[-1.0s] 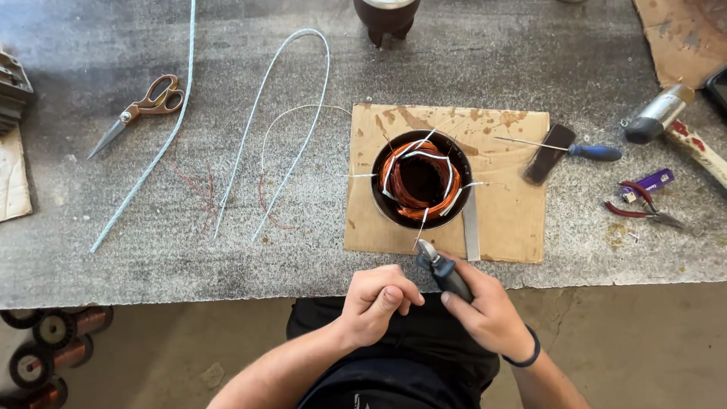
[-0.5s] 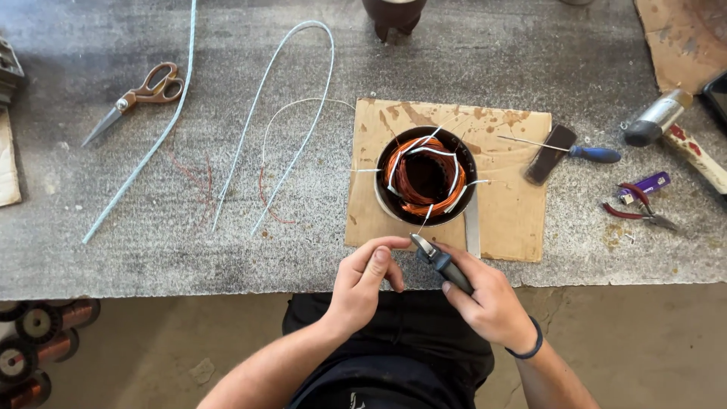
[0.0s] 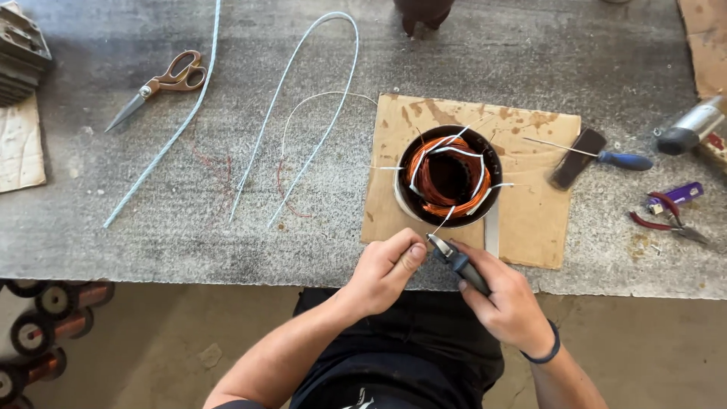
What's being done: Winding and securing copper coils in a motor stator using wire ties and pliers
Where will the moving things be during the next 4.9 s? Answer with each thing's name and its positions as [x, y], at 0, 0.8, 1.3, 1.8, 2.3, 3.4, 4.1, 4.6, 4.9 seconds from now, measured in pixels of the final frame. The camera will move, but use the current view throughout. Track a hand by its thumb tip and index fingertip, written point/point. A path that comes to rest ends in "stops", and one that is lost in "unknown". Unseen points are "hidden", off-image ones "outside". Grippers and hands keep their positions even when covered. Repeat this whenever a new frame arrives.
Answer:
dark-handled cutting pliers: [459, 262] [455, 264] [457, 266] [476, 287] [555, 220] [529, 225] [535, 222] stops
U-shaped light blue insulation sleeve: [307, 110] [307, 110] [307, 110] [307, 110] [307, 110] [307, 110] [307, 110] [323, 85] [340, 71]
left hand: [423, 248]/[420, 259] [425, 252]/[409, 267] [427, 254]/[413, 269] [363, 229]/[365, 223] [231, 194]/[219, 157] [201, 182]/[200, 156] [234, 188]/[223, 172] [265, 182]/[266, 173] [267, 149]/[264, 147]
right hand: [465, 285]/[455, 245] [466, 286]/[451, 246] [462, 285]/[451, 247] [477, 300]/[467, 262] [552, 236]/[568, 211] [515, 226]/[535, 210] [524, 222]/[542, 207] stops

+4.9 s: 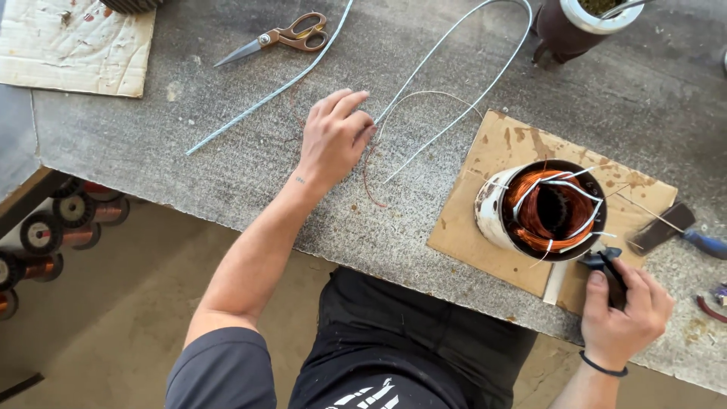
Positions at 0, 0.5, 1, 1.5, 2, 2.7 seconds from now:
left hand: [372, 127]/[369, 125] [411, 155]/[407, 154] [458, 197]/[468, 186] [477, 170]/[471, 179] [465, 179]/[455, 187] [441, 160]/[449, 161]

